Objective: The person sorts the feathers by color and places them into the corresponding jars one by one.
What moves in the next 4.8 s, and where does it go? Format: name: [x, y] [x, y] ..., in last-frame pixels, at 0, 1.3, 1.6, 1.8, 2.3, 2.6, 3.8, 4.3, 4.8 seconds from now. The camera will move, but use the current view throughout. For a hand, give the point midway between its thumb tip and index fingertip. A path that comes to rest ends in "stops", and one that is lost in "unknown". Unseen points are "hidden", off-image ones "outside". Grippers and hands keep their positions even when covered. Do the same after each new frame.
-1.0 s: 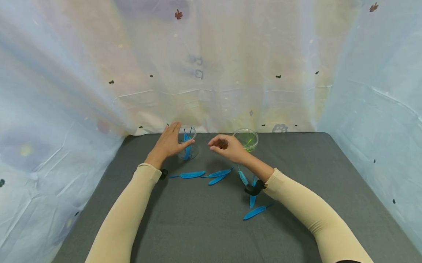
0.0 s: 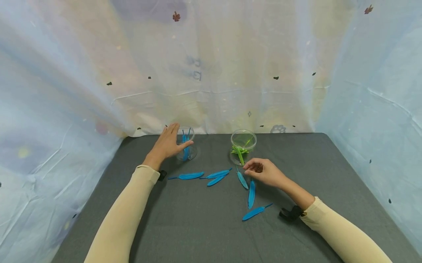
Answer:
blue feather: [252, 194] [252, 194] [252, 194] [251, 195] [252, 195] [255, 195] [266, 186] [256, 181] [231, 166]
right hand: [243, 172] [252, 179] [251, 179] [250, 179] [249, 179] [249, 179] [245, 177] [239, 171] [227, 157]

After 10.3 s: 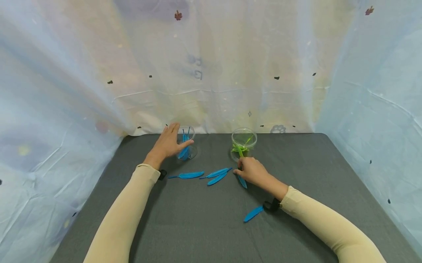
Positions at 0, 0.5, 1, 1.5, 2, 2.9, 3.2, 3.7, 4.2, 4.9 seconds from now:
light blue feather: [242, 180] [243, 181] [248, 181] [249, 183] [237, 173] [217, 157] [212, 148] [209, 136] [199, 128] [190, 134]
right hand: [234, 172] [234, 171] [235, 173] [233, 175] [226, 168] [212, 150] [209, 141] [207, 129] [199, 122] [190, 127]

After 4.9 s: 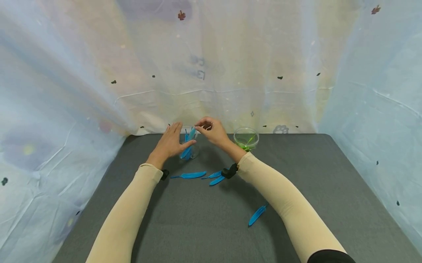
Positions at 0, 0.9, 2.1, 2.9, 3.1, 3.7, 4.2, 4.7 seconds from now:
light blue feather: [193, 134] [189, 148] hidden hidden hidden hidden hidden hidden
blue feather: [257, 216] [257, 216] [257, 216] [257, 216] [257, 216] [257, 216] [255, 212] [250, 197]
right hand: [192, 127] [191, 130] [230, 165] [257, 187] [262, 193] [267, 203] [268, 204] [265, 195]

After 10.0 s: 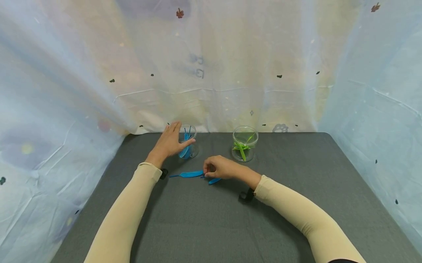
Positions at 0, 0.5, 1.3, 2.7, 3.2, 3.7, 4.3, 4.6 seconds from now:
blue feather: hidden hidden hidden [219, 164] [213, 151] [209, 138] [200, 128] [195, 128]
right hand: [202, 176] [200, 179] [200, 179] [203, 153] [205, 142] [205, 129] [201, 120] [199, 118]

